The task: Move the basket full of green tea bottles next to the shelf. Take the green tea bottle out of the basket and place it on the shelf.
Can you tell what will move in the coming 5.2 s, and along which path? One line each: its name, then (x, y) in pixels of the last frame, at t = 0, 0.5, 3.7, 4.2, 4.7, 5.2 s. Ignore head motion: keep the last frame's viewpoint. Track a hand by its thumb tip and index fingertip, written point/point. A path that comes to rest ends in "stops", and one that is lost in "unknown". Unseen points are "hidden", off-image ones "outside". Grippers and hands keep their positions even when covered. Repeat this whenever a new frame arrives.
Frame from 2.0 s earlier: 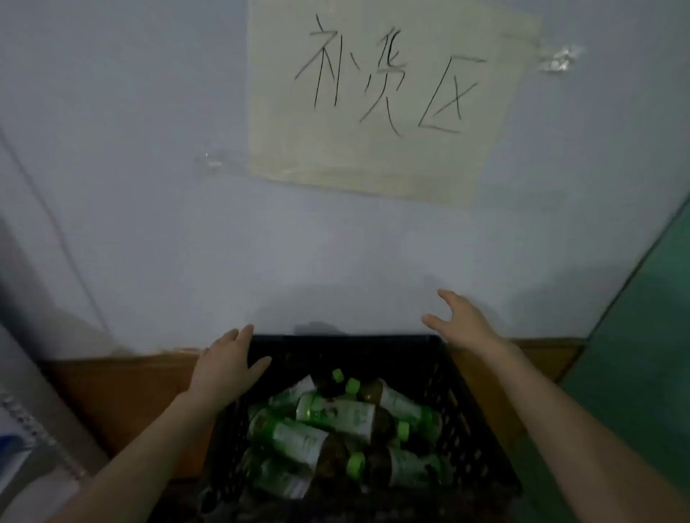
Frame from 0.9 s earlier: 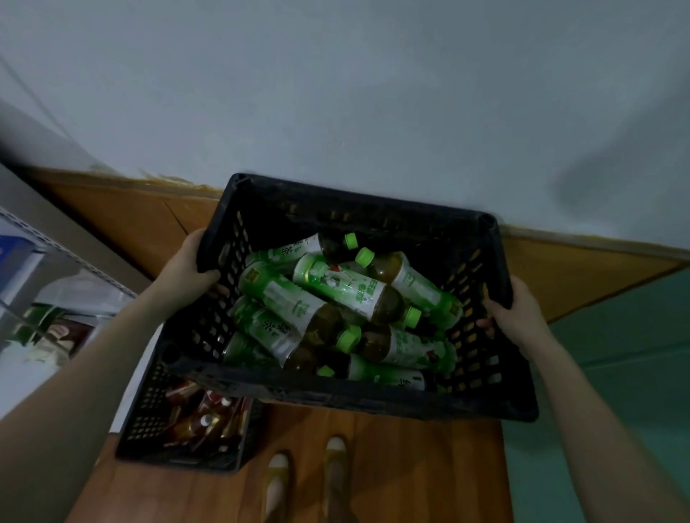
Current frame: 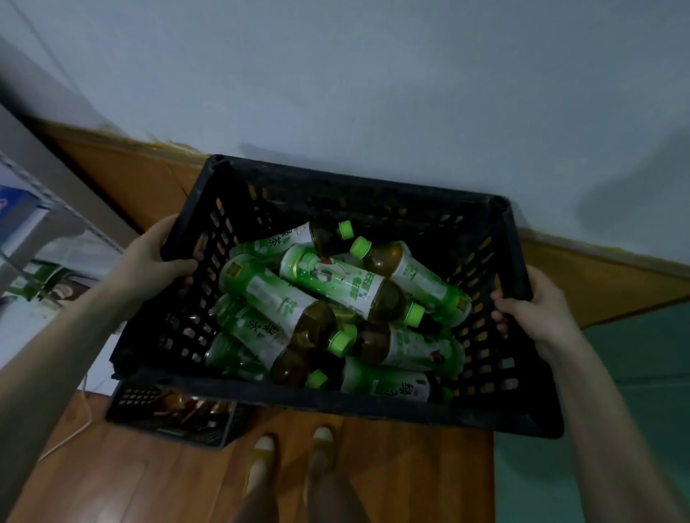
black plastic basket: (345, 300) (216, 377) outside outside outside outside
left hand: (195, 259)/(196, 219) outside outside outside outside outside
right hand: (497, 301)/(501, 267) (397, 294)/(385, 247) outside outside outside outside

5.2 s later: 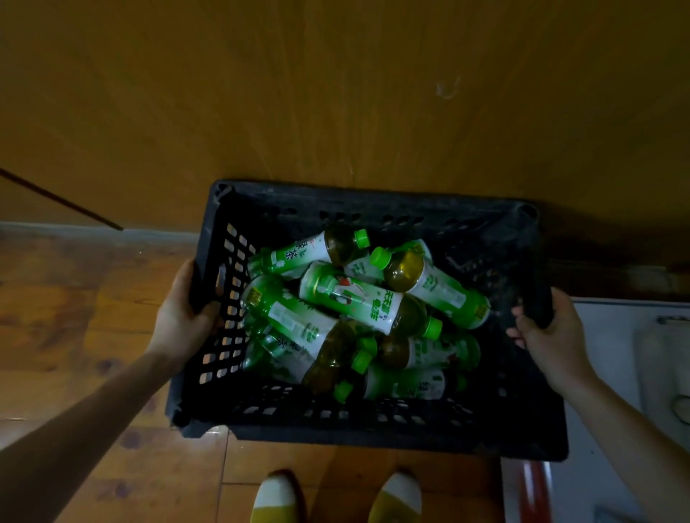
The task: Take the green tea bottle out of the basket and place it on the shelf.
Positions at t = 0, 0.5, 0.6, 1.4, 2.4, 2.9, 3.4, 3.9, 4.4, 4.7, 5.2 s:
green tea bottle: (367, 303) (367, 303) (366, 303) (389, 302) hidden hidden hidden hidden hidden hidden hidden
left hand: (216, 300)/(209, 259) (307, 362)/(319, 305) (317, 352)/(325, 300) (308, 351)/(285, 311) unknown
right hand: (522, 309)/(531, 286) (406, 331)/(425, 300) (398, 335)/(414, 303) (426, 318)/(434, 306) unknown

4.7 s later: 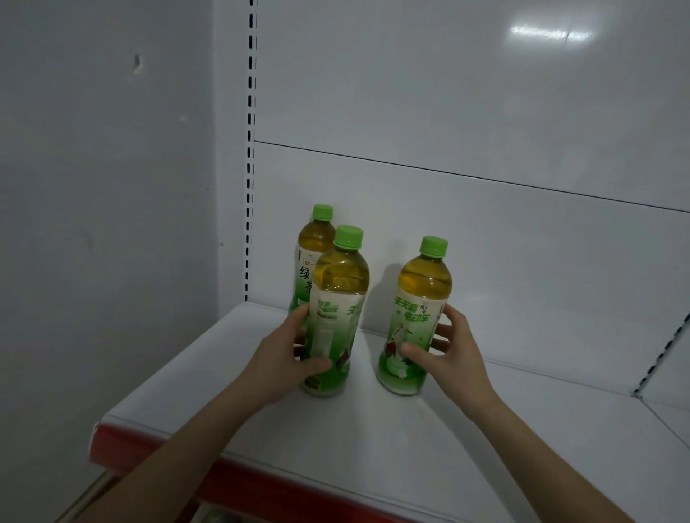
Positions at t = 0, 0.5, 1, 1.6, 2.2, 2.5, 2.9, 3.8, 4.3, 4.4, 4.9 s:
green tea bottle: (334, 313) (352, 295) (360, 293) (362, 290) (375, 300) (378, 305) (375, 299) (356, 278) stops
green tea bottle: (416, 318) (428, 319) (441, 319) (442, 319) (441, 319) (440, 319) (440, 319) (439, 319) (440, 318) (442, 315) (450, 288)
left hand: (333, 356)/(315, 301) (348, 335)/(339, 285) (361, 332)/(347, 297) (360, 325)/(354, 292) (385, 338)/(357, 318) (378, 358)/(362, 314) (391, 351)/(362, 318) (365, 319)/(344, 302) (370, 324)/(346, 307) (375, 325)/(362, 309) (418, 338)/(408, 317)
right hand: (398, 344)/(431, 301) (409, 346)/(435, 307) (422, 345)/(446, 308) (422, 345)/(446, 309) (420, 345)/(446, 307) (422, 345)/(446, 308) (421, 345)/(445, 310) (421, 345)/(444, 310) (421, 343)/(445, 307) (424, 338)/(445, 307) (431, 309)/(427, 276)

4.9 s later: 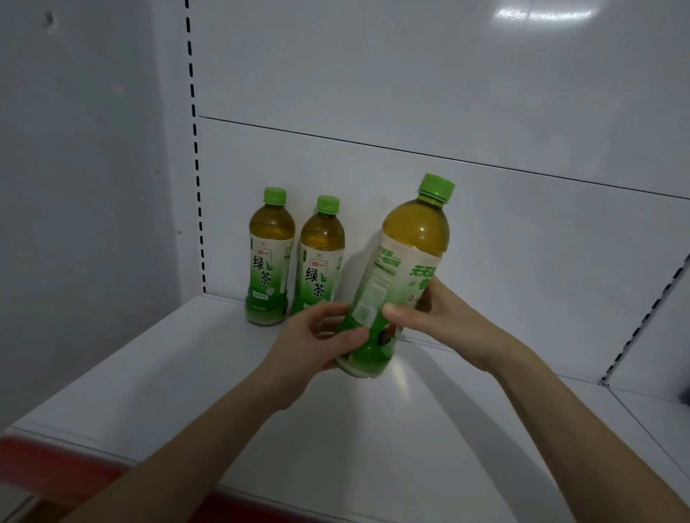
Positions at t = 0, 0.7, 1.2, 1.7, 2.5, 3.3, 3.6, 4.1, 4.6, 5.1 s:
green tea bottle: (397, 278) (383, 281) (364, 288) (365, 282) (365, 279) (368, 341) stops
left hand: (367, 334)/(361, 309) (375, 339)/(354, 300) (321, 388)/(308, 350) (321, 390)/(308, 351) (322, 390)/(309, 353) (234, 460)/(181, 417) outside unknown
right hand: (379, 301)/(378, 265) (370, 291)/(374, 255) (362, 296)/(370, 268) (351, 320)/(375, 294) (357, 314)/(376, 292) (244, 355)/(256, 314) outside outside outside outside

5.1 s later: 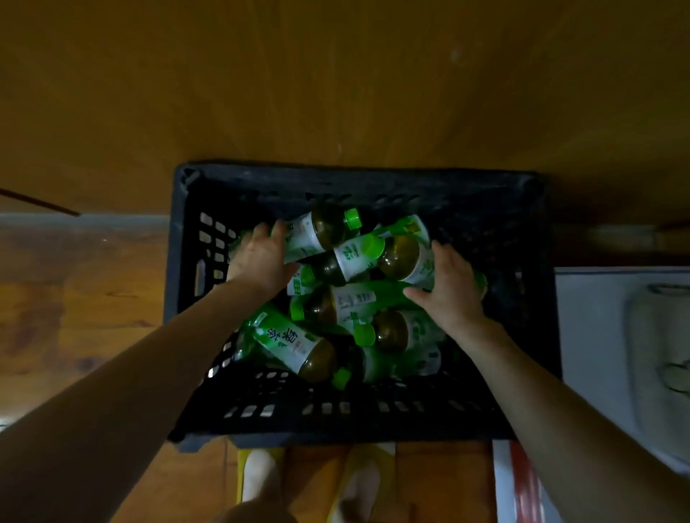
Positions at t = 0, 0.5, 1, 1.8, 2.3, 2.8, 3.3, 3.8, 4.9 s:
green tea bottle: (424, 266) (423, 281) hidden hidden hidden hidden hidden hidden hidden
left hand: (297, 263)/(278, 218) (314, 270)/(288, 225) unknown
right hand: (403, 286)/(434, 238) (402, 306)/(422, 261) unknown

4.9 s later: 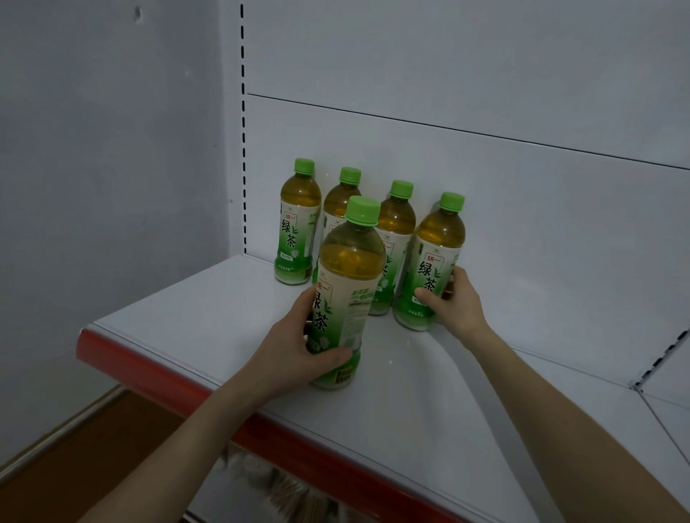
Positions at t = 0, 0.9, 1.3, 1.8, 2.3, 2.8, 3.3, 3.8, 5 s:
green tea bottle: (347, 294) (480, 287) (494, 296) (488, 291) (483, 279) (481, 277) (478, 276) (483, 278) hidden
left hand: (354, 348)/(338, 287) (497, 343)/(463, 271) (426, 388)/(403, 342) (425, 390)/(404, 356) (425, 390)/(405, 356) (426, 391)/(405, 356) (426, 391)/(407, 353) (426, 392)/(408, 349) outside
right hand: (418, 287)/(440, 266) (463, 295)/(487, 260) (483, 304)/(506, 277) (474, 321)/(498, 298) (466, 314)/(493, 288) (459, 321)/(485, 292) (461, 322)/(483, 291) (468, 324)/(487, 293) outside

